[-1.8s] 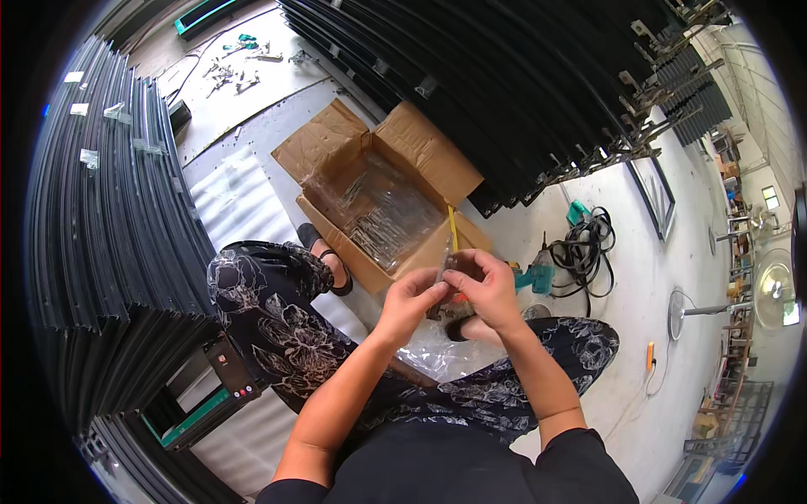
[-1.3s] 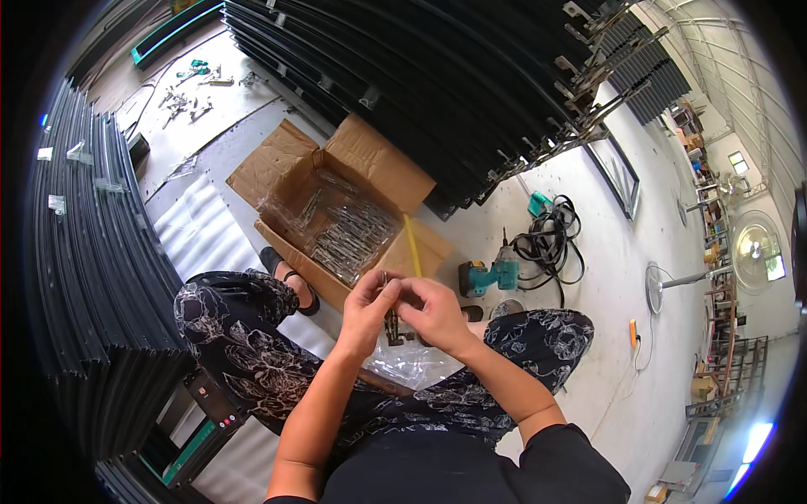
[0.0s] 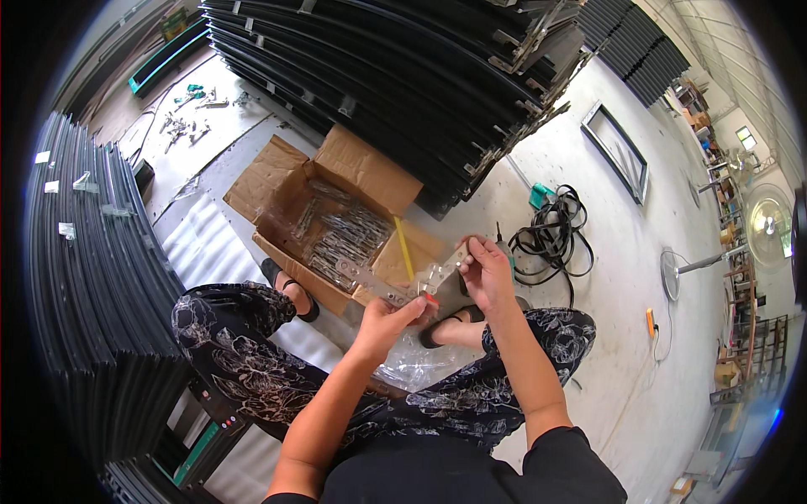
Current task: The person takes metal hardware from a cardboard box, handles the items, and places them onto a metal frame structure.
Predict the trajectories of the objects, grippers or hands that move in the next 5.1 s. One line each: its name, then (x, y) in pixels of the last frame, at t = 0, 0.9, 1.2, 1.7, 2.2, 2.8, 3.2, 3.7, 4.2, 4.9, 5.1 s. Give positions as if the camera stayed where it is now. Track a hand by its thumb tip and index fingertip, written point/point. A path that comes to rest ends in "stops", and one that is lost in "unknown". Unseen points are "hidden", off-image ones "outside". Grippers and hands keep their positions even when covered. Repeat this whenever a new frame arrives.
metal friction hinge: (429, 282) (460, 208) (469, 210) (494, 200) (496, 186) (475, 206) (471, 204) hidden hidden hidden hidden
left hand: (420, 297)/(427, 292) (444, 218)/(442, 205) (450, 226)/(450, 203) (474, 210)/(471, 188) (462, 209)/(459, 188) (461, 204)/(466, 206) (455, 201)/(458, 203) (154, 281)/(161, 268) (218, 389)/(188, 386) (210, 377)/(198, 382) (211, 374)/(193, 380)
right hand: (476, 236)/(467, 235) (480, 187)/(483, 184) (479, 191)/(480, 185) (487, 207)/(492, 197) (483, 188)/(501, 183) (467, 202)/(476, 195) (466, 208)/(481, 193) (409, 263)/(409, 252) (397, 271)/(397, 259) (380, 297)/(381, 291) (384, 327)/(389, 321)

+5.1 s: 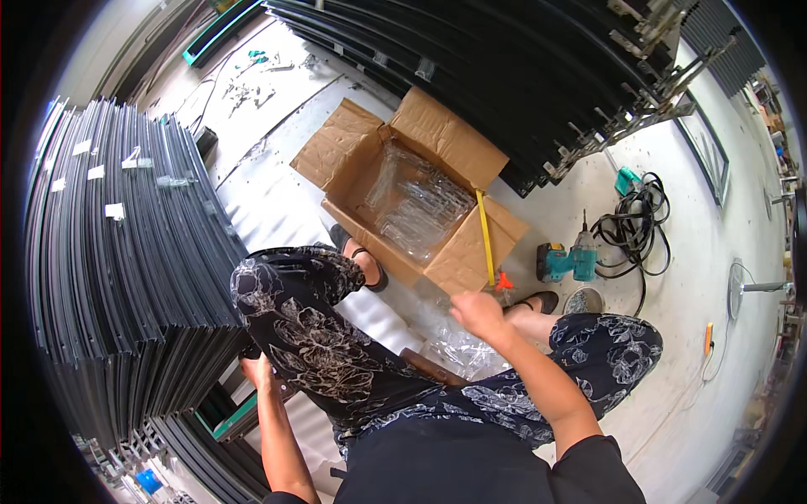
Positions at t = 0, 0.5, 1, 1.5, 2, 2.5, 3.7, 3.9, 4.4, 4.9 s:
metal friction hinge: hidden hidden hidden hidden (423, 203) (441, 294) (436, 298) (434, 297) (445, 293) (430, 291)
metal friction hinge: hidden hidden hidden hidden (427, 201) (449, 291) (443, 294) (440, 292) (449, 291) (436, 288)
clear plastic bag: hidden hidden hidden hidden (422, 201) (428, 268) (429, 285) stops
left hand: (268, 338)/(249, 341) (269, 337)/(248, 339) (252, 340)/(228, 341) (371, 258)/(355, 232) (391, 262)/(376, 231) (390, 233)/(390, 222) (396, 244)/(413, 235) (396, 242)/(412, 238) (410, 245)/(423, 244) (399, 250)/(412, 251)
right hand: (453, 308)/(459, 302) (449, 316)/(455, 311) (448, 303)/(450, 295) (432, 208)/(437, 205) (432, 210)/(439, 206) (459, 310)/(444, 302) (454, 316)/(459, 298) (449, 322)/(448, 318) (461, 322)/(474, 307) (437, 322)/(451, 302)

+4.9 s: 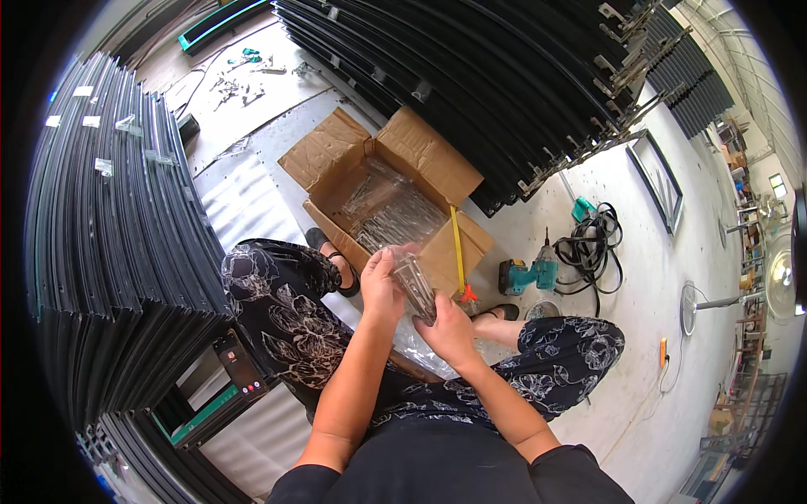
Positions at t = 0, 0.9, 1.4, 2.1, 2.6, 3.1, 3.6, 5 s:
metal friction hinge: (414, 287) (451, 299) (439, 303) (390, 291) (408, 285) (406, 281) (446, 267) (474, 270)
metal friction hinge: (420, 285) (459, 296) (449, 300) (435, 252) (432, 267) hidden hidden hidden
clear plastic bag: (414, 280) (453, 292) (443, 297) (434, 249) (428, 258) hidden hidden hidden
left hand: (387, 247)/(400, 248) (390, 254)/(382, 243) (425, 271)/(426, 267) (359, 254)/(369, 256) (379, 246)/(392, 251) (389, 249)/(395, 254) (440, 285)/(438, 282) (436, 291)/(441, 275)
right hand: (418, 318)/(432, 299) (452, 335)/(441, 320) (447, 335)/(430, 324) (427, 272)/(439, 265) (428, 276)/(440, 264) (415, 286)/(414, 285) (447, 267)/(448, 271) (522, 256)/(516, 274)

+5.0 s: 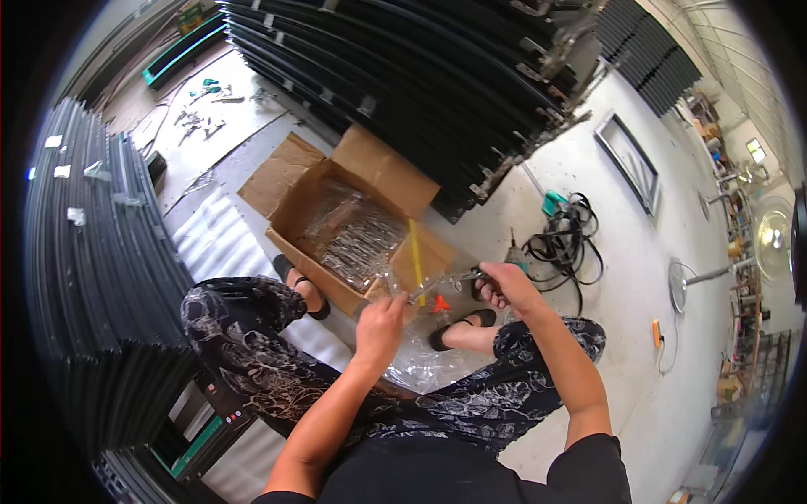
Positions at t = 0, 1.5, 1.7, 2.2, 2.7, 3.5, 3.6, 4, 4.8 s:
metal friction hinge: hidden (396, 288) (396, 288) (396, 288) (401, 286) (362, 299) (363, 297) (363, 290) (368, 288)
clear plastic bag: hidden (394, 285) (394, 285) (394, 285) (397, 283) (346, 278) (347, 276) (345, 263) (348, 275)
left hand: (399, 310)/(402, 293) (254, 137)/(255, 146) (347, 275)/(343, 268) (324, 277)/(309, 274) (328, 271)/(315, 270) (336, 252)/(343, 246) (332, 250)/(338, 240) (335, 255)/(331, 244) (350, 249)/(353, 241)
right hand: (484, 265)/(480, 285) (439, 307)/(438, 307) (440, 314)/(439, 314) (435, 310)/(437, 311) (393, 297)/(407, 291) (372, 313)/(364, 302) (373, 310)/(365, 300) (369, 294)/(358, 283) (373, 299)/(364, 282)

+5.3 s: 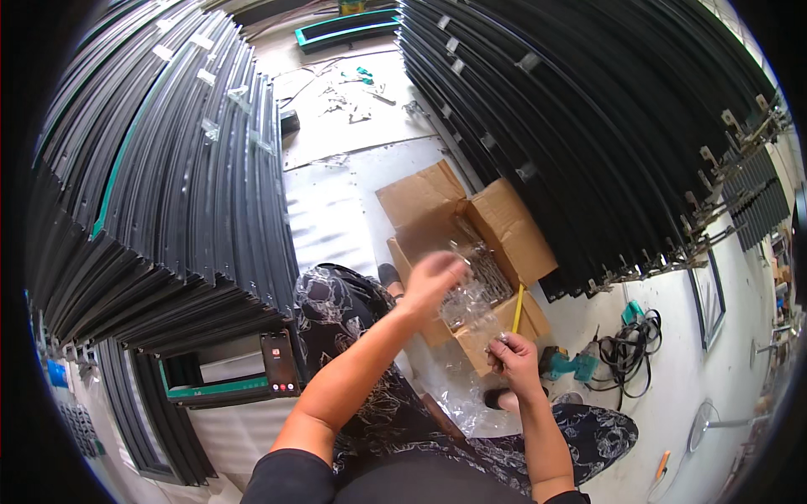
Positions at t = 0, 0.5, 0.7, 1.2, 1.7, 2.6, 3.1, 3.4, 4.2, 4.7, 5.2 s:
metal friction hinge: (496, 344) (518, 329) (490, 313) (479, 322) (502, 319) (545, 338) (570, 322) (577, 315) (600, 293) stops
clear plastic bag: (472, 302) (465, 285) hidden hidden hidden hidden hidden hidden hidden hidden hidden
left hand: (460, 261)/(460, 259) (458, 262)/(460, 257) (489, 287)/(489, 280) (485, 280)/(476, 283) (457, 265)/(451, 272) (538, 328)/(536, 322) (538, 344)/(540, 327) (524, 341)/(526, 328) (511, 339)/(512, 332) (508, 343)/(509, 336) (500, 331)/(500, 328)
right hand: (495, 340)/(493, 349) (509, 326)/(513, 316) (495, 293)/(493, 287) (486, 295)/(481, 291) (546, 305)/(544, 303) (512, 351)/(530, 334) (557, 329)/(569, 319) (564, 319)/(573, 314) (597, 292)/(608, 283) (588, 299)/(601, 292) (587, 296)/(602, 293)

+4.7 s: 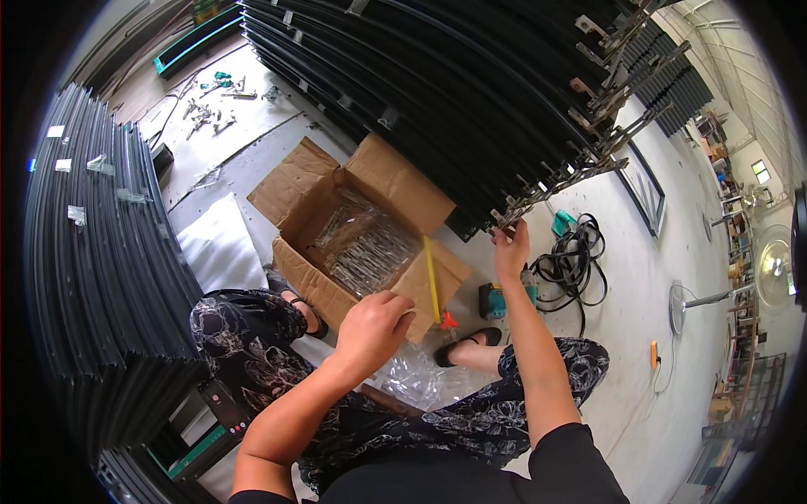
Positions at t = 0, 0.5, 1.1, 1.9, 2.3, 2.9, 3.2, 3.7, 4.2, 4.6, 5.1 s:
plastic-wrapped pack of metal hinges: hidden hidden hidden hidden (356, 201) (359, 201) (334, 226) (404, 299) (409, 348) (421, 363) (440, 340)
left hand: (410, 314)/(409, 305) (398, 303)/(397, 299) (404, 366)/(396, 351) (402, 365)/(399, 345) (383, 362)/(384, 332) (367, 326)/(368, 308) (369, 335)/(370, 309) (371, 254)/(373, 248) (374, 286)/(392, 291) (396, 296)/(403, 303) (418, 349)/(414, 352)
right hand: (500, 227)/(512, 215) (496, 226)/(514, 217) (429, 310)/(427, 309) (407, 295)/(426, 285) (364, 229)/(367, 219) (366, 216)/(366, 211) (366, 222)/(368, 216) (422, 340)/(429, 286) (421, 351)/(409, 337) (441, 357)/(412, 371) (457, 337)/(426, 350)

